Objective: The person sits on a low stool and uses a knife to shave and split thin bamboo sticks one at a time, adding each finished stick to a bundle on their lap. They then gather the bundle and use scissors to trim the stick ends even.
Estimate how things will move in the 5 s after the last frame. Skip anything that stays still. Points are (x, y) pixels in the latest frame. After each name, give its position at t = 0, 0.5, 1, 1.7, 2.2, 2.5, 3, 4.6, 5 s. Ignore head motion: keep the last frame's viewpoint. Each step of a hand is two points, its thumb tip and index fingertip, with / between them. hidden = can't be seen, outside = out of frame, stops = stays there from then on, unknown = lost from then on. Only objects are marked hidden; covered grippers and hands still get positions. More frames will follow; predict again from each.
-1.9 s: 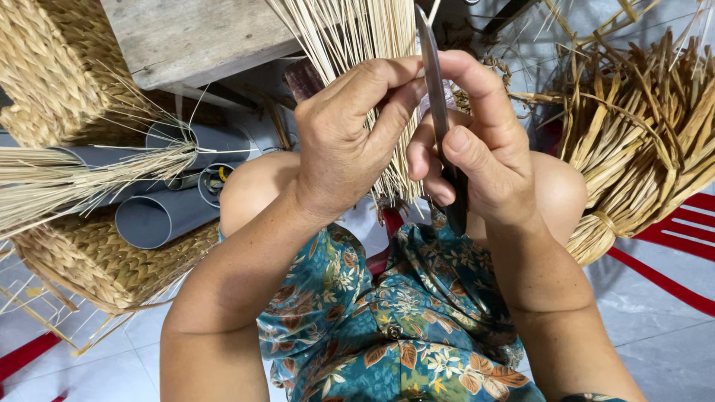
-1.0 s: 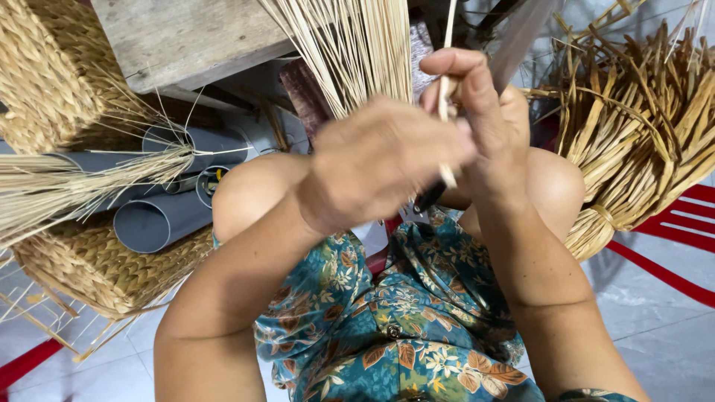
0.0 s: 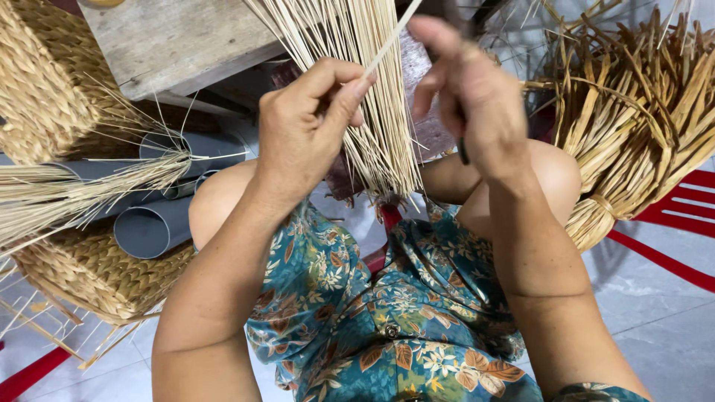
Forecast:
black-handled knife: (464, 89) (427, 91) (401, 107) (482, 66) (493, 69) (570, 64) (428, 91) (438, 97) (442, 102)
flat pale bamboo stick: (374, 61) (395, 61) (391, 57) (379, 51) (380, 60) (323, 63) (351, 78) (376, 71) (357, 33)
left hand: (362, 85)/(365, 79) (331, 103)/(338, 97) (352, 100)/(357, 87) (309, 86)/(314, 74) (333, 88)/(340, 88) (300, 76)/(318, 82) (344, 91)/(354, 76) (364, 84)/(366, 69) (349, 52)/(359, 42)
right hand: (460, 61)/(421, 25) (417, 87)/(418, 43) (387, 100)/(388, 57) (473, 37)/(481, 8) (491, 35)/(495, 3) outside (412, 74)/(406, 28) (420, 77)/(417, 13) (429, 75)/(410, 32)

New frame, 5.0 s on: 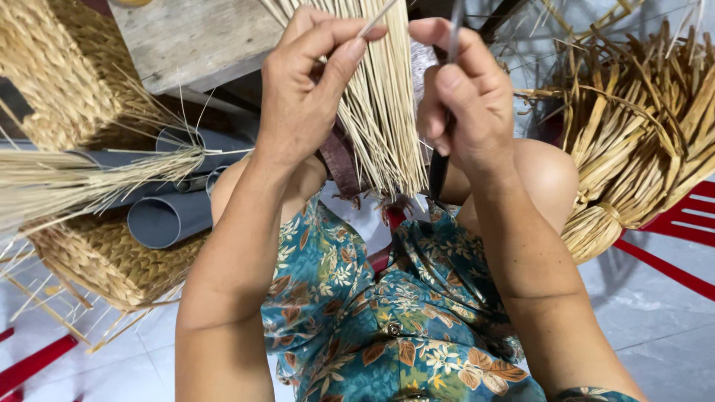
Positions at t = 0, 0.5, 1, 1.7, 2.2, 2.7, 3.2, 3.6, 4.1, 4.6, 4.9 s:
black-handled knife: (448, 95) (372, 116) (557, 51) (468, 87) (436, 128) (431, 139) (431, 141) (428, 141) (427, 140) (424, 141) (423, 145)
flat pale bamboo stick: (369, 27) (337, 118) (436, 99) (374, 85) (395, 77) (402, 81) (401, 80) (396, 77) (395, 72) (390, 72) (381, 74)
right hand: (436, 68)/(419, 28) (332, 99)/(335, 100) outside/(605, 19) (479, 57)/(442, 21) (442, 113)/(436, 30) (432, 120)/(417, 69) (434, 120)/(420, 72) (429, 116)/(419, 74) (421, 108)/(410, 62) (418, 108)/(408, 71) (407, 114)/(407, 70)

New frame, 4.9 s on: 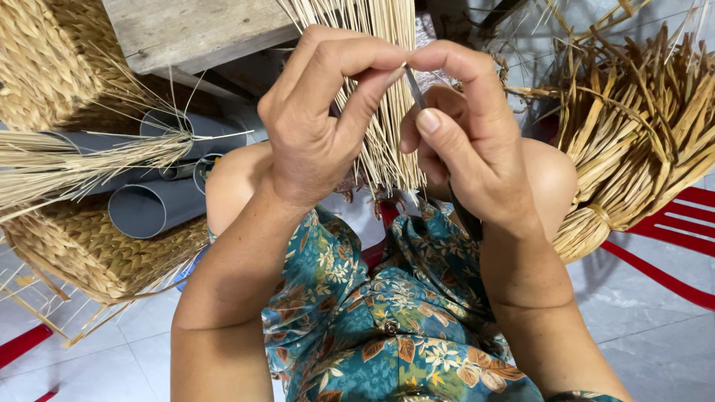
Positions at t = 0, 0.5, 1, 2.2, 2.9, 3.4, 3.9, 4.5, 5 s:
black-handled knife: (440, 145) (464, 114) (449, 100) (464, 98) (564, 83) (582, 89) (500, 90) (400, 133) (392, 114)
flat pale bamboo stick: (403, 67) (387, 26) (405, 29) (417, 51) (400, 68) (286, 53) (297, 5) (310, 100) (324, 105)
left hand: (401, 62)/(392, 45) (245, 40)/(232, 42) (389, 64)/outside (398, 73)/(411, 48) (348, 100)/(366, 80) outside/(330, 5) outside (284, 3)/(302, 6) (293, 24)/(284, 20)
right hand: (426, 112)/(428, 64) (450, 60)/(463, 25) (432, 69)/(453, 30) (452, 64)/(472, 18) (591, 20)/(597, 1) (646, 7)/outside (503, 27)/(489, 6) (354, 93)/(358, 96) (355, 76)/(352, 72)

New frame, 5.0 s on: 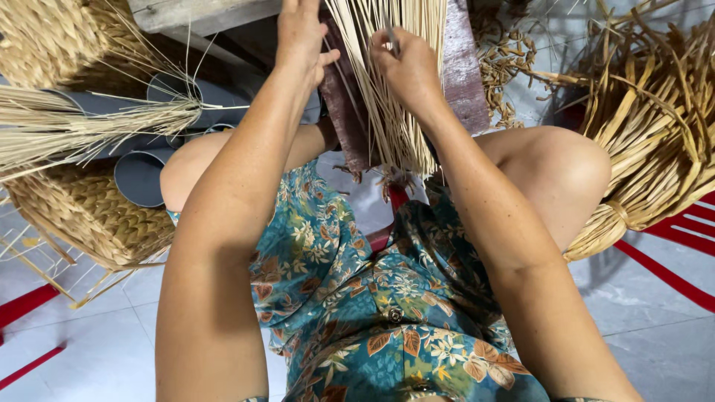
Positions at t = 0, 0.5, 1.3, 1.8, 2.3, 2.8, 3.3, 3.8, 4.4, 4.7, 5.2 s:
black-handled knife: (413, 92) (400, 100) (408, 79) (406, 79) (422, 70) (427, 69) (434, 62) (450, 76) (627, 64) (539, 84) (474, 95)
thin pale bamboo stick: hidden hidden hidden hidden hidden hidden hidden (403, 14) outside outside (484, 10)
small bundle of bamboo sticks: (357, 61) (358, 54) (358, 65) (358, 65) (358, 68) (357, 66) (356, 64) (371, 13) stops
left hand: outside (355, 11)/(338, 13) (367, 38)/(366, 46) (367, 40)/(356, 46) (371, 46)/(363, 39) (366, 41)/(360, 32) (359, 37)/(342, 24) (400, 10)/outside outside (364, 4)/outside (402, 50)/(411, 40)
right hand: (376, 48)/(374, 43) (371, 59)/(361, 23) (379, 53)/(382, 53) (381, 52)/(377, 54) (402, 41)/(391, 37) (398, 29)/(398, 35) (411, 30)/(404, 28) (407, 28)/(404, 41) outside (522, 42)/outside (457, 65)/(458, 17)

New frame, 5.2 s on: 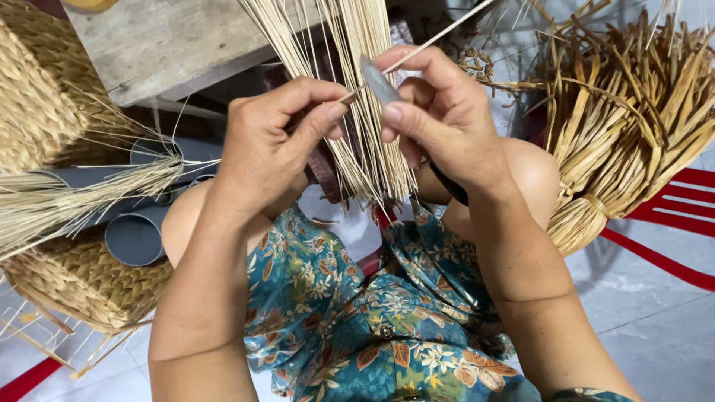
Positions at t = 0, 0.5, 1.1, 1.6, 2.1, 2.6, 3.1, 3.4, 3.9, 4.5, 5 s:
black-handled knife: (410, 132) (408, 140) (424, 131) (447, 117) (473, 100) (486, 97) (556, 88) (411, 136) (515, 94) (409, 142) (537, 95)
thin pale bamboo stick: (402, 61) (414, 73) (424, 72) (409, 89) (419, 85) (419, 89) (397, 54) (413, 66) (406, 81) (422, 75) (402, 70)
left hand: (339, 104)/(346, 93) (350, 118)/(354, 114) (358, 119)/(365, 116) (344, 131)/(350, 131) (346, 125)/(353, 118) (344, 129)/(348, 129) (330, 99)/(336, 106) (354, 107)/(356, 111) (336, 117)/(341, 120) (354, 113)/(356, 117) (336, 110)/(340, 113)
right hand: (389, 109)/(383, 69) (388, 123)/(387, 89) (407, 111)/(411, 80) (433, 94)/(434, 72) (467, 76)/(472, 60) (495, 62)/(497, 54) (583, 22)/outside (395, 117)/(394, 76) (535, 29)/(528, 16) (394, 111)/(386, 84) (568, 12)/outside

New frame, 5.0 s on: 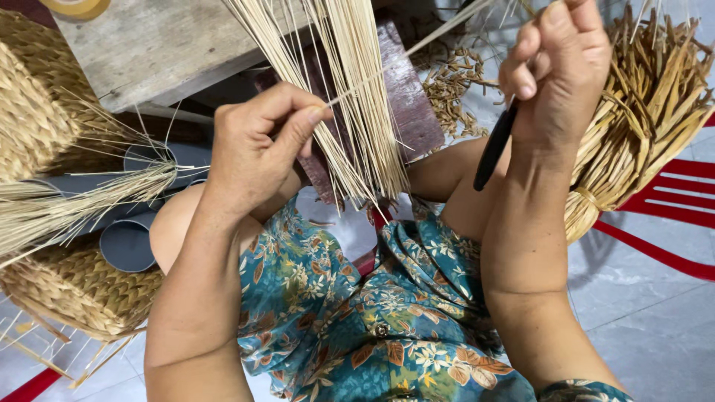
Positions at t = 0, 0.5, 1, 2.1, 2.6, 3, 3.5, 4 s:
black-handled knife: (520, 89) (418, 126) (497, 85) (458, 101) (513, 90) (404, 131) (445, 108) (418, 125)
thin pale bamboo stick: (385, 68) (396, 77) (395, 87) (394, 63) (402, 77) (400, 63) (379, 78) (369, 77)
left hand: (322, 108)/(326, 112) (333, 118)/(339, 123) (324, 127)/(329, 132) (333, 107)/(339, 113) (336, 114)/(341, 120) (342, 103)/(349, 99) (334, 109)/(329, 108) (335, 96)/(342, 82)
right hand: (544, 7)/outside (395, 103)/(386, 75) (511, 32)/(501, 30) (450, 80)/(450, 37) (533, 18)/(528, 9) (387, 105)/(383, 69) (442, 68)/(438, 57) (418, 87)/(414, 70)

